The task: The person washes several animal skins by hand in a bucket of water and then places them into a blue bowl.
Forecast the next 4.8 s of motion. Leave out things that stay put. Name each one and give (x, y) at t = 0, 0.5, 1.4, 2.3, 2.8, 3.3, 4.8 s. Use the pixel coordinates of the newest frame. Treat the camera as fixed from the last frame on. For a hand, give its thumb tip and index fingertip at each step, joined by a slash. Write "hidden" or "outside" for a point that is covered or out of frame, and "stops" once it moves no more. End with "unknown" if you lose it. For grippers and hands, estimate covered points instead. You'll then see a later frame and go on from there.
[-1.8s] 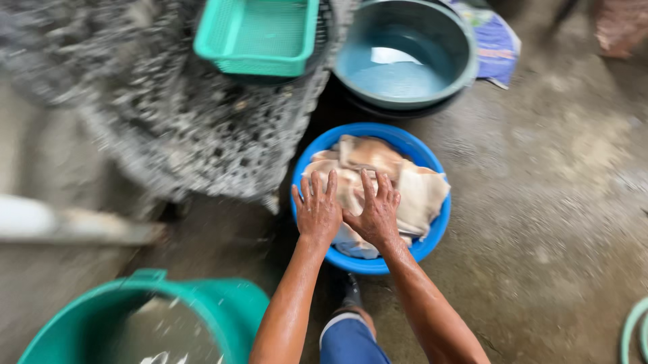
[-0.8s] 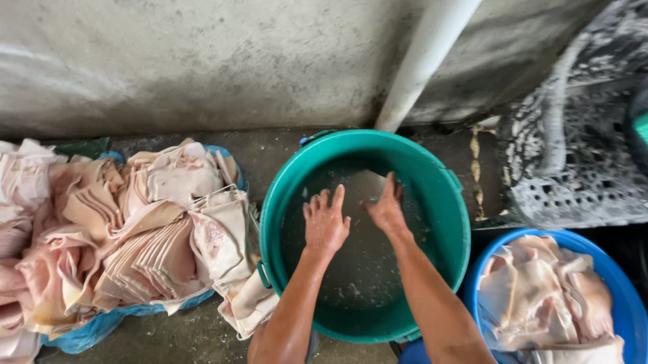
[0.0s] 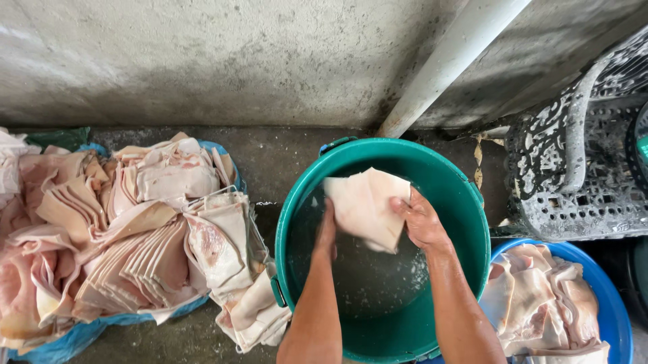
pale whitish animal skin: (367, 207) (357, 238) (340, 209) (345, 233) (361, 250) (331, 232) (351, 208)
left hand: (329, 204)/(331, 209) (346, 231)/(352, 238) (325, 212)/(340, 209) (344, 231)/(343, 234) (345, 232)/(342, 235) (348, 232)/(342, 235) (341, 205)/(339, 200)
right hand: (392, 199)/(387, 183) (355, 235)/(364, 217) (340, 231)/(337, 217) (327, 242)/(322, 228) (330, 248)/(327, 242) (325, 246)/(326, 219) (381, 256)/(384, 256)

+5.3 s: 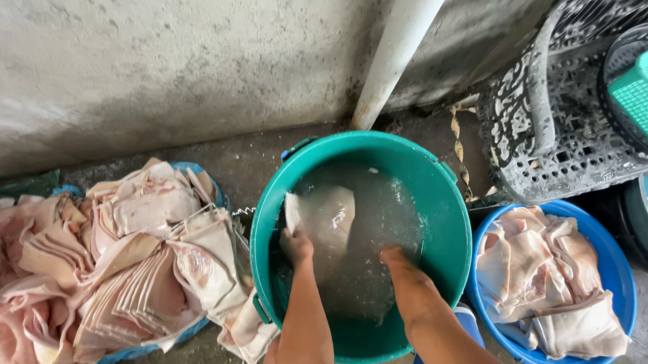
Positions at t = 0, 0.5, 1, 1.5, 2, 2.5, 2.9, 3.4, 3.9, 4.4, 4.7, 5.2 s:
pale whitish animal skin: (324, 217) (361, 292) stops
cream rectangular animal skin: hidden (384, 234) (388, 260) (367, 216) (369, 220) (347, 211) (338, 202) (353, 219) (365, 237) (362, 241) (339, 203) (350, 209)
left hand: (299, 224)/(294, 226) (342, 212)/(329, 205) (352, 223)/(333, 221) (309, 216)/(338, 208) (312, 217)/(324, 212) (312, 218)/(320, 214) (312, 200)/(336, 194) (321, 217)/(338, 219) (344, 240)/(350, 245) (341, 224)/(349, 224) (331, 216)/(351, 214) (325, 211)/(331, 209)
right hand: (370, 246)/(368, 245) (392, 226)/(389, 224) (364, 272)/(363, 251) (368, 196)/(374, 183) (323, 233)/(322, 215) (324, 229)/(321, 217) (344, 215)/(347, 200) (379, 189)/(385, 178) (358, 220)/(365, 205) (364, 213)/(378, 201) (336, 210)/(346, 198) (371, 193)/(374, 184)

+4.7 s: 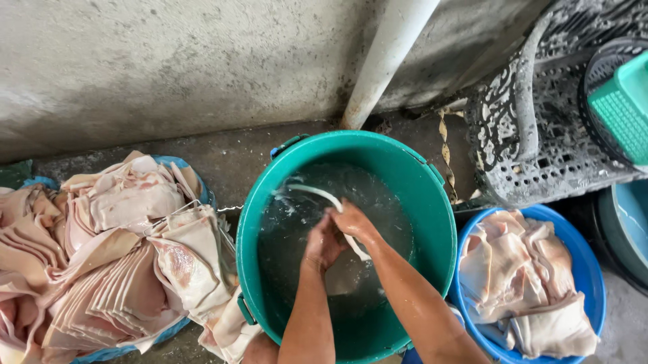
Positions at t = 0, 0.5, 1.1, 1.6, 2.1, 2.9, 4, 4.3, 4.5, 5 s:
cream rectangular animal skin: (332, 204) (345, 212) (350, 230) (360, 211) (338, 232) (338, 242) (333, 253) (388, 238) stops
animal skin with red stamp: hidden hidden hidden hidden hidden hidden (356, 197) (348, 212) (355, 210) (357, 217)
left hand: (324, 216)/(343, 215) (318, 211)/(325, 210) (320, 239)/(312, 242) (322, 260)/(321, 257) (308, 222)/(320, 217) (295, 225)/(282, 218) (277, 231)/(262, 225) (289, 225)/(265, 216) (311, 217)/(317, 218) (309, 221)/(331, 215)
right hand: (329, 211)/(339, 200) (363, 193)/(366, 185) (356, 221)/(347, 217) (361, 194)/(367, 181) (347, 203)/(343, 191) (368, 242)/(369, 243) (347, 229)/(349, 217) (346, 252)/(342, 244) (352, 243)/(354, 237) (319, 238)/(312, 221)

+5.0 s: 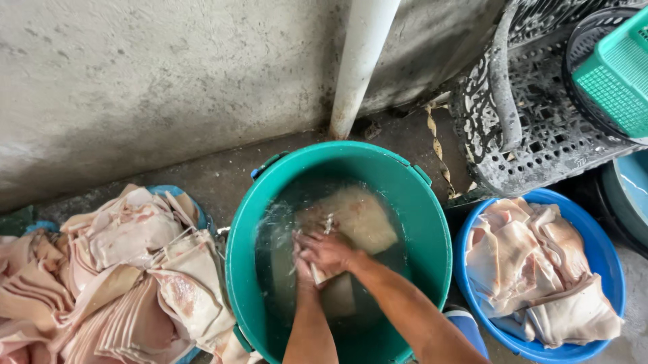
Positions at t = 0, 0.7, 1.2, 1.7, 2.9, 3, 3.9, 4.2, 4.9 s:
pale whitish animal skin: hidden hidden hidden hidden hidden hidden hidden (338, 261) (314, 221)
cream rectangular animal skin: (319, 283) (319, 283) (319, 283) (319, 283) (316, 265) (313, 267) (311, 220) (340, 302) hidden
animal skin with red stamp: (346, 227) (338, 225) (355, 205) (344, 231) (359, 216) (350, 226) (332, 261) (321, 224) (318, 254)
left hand: (298, 235)/(320, 227) (313, 224)/(333, 223) (311, 211)/(322, 205) (324, 229)/(318, 236) (291, 243)/(274, 249) (287, 244)/(274, 250) (308, 238)/(310, 241) (308, 234)/(297, 216) (302, 262)/(302, 248)
right hand: (308, 252)/(300, 235) (340, 211)/(351, 202) (364, 203)/(364, 193) (350, 210)/(367, 188) (363, 212)/(360, 205) (354, 223)/(346, 211) (340, 230)/(338, 233) (340, 226)/(335, 214) (355, 248)/(347, 233)

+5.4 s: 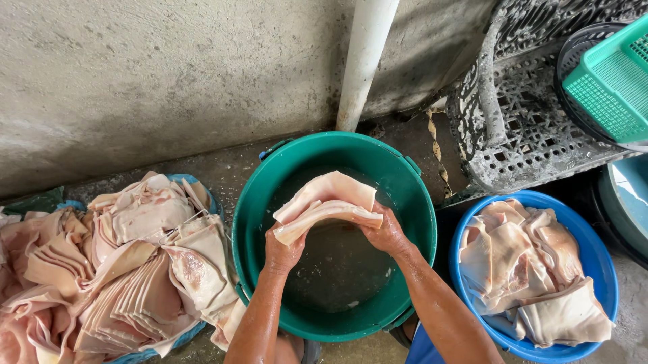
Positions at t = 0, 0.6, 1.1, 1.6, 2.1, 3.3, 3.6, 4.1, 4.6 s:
pale whitish animal skin: (328, 188) (329, 188) (326, 188) (327, 191) (331, 208) (384, 232) (469, 235) (637, 253) (640, 263)
cream rectangular animal skin: (328, 206) (329, 205) (327, 205) (327, 208) (329, 229) (382, 255) (463, 260) (621, 269) (629, 266)
animal skin with red stamp: (328, 214) (329, 213) (327, 213) (327, 216) (329, 239) (373, 266) (439, 269) (583, 281) (592, 275)
left hand: (308, 222)/(311, 209) (308, 222)/(308, 208) (306, 223)/(303, 209) (305, 225)/(304, 211) (306, 248)/(309, 236) (351, 266)/(354, 255) (422, 263)/(428, 250) (587, 265)/(598, 254) (607, 257)/(608, 239)
right hand: (353, 219)/(350, 203) (353, 220)/(350, 203) (350, 219)/(348, 203) (350, 222)/(349, 205) (360, 239)/(355, 221) (406, 275)/(408, 252) (472, 292)/(481, 272) (585, 311)/(600, 298) (589, 295)/(602, 289)

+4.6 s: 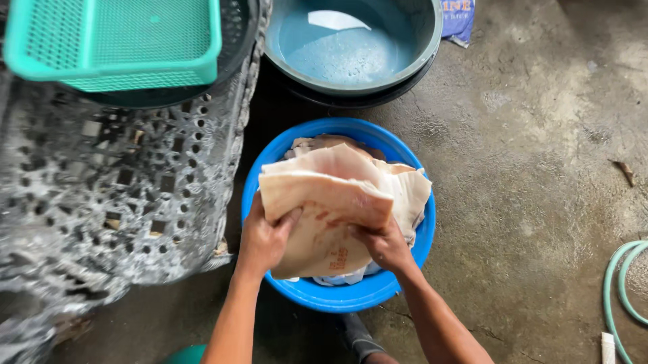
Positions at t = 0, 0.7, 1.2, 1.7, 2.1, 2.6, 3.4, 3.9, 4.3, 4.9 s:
cream rectangular animal skin: (329, 180) (312, 227) hidden hidden hidden hidden hidden hidden hidden hidden
animal skin with red stamp: (324, 222) (316, 174) stops
left hand: (298, 210)/(282, 188) (333, 189)/(314, 166) (330, 190)/(316, 160) (251, 240)/(214, 196) outside outside outside outside outside outside
right hand: (351, 231)/(353, 207) (345, 175)/(348, 160) (338, 177)/(349, 158) (262, 223)/(287, 168) outside outside outside outside outside outside

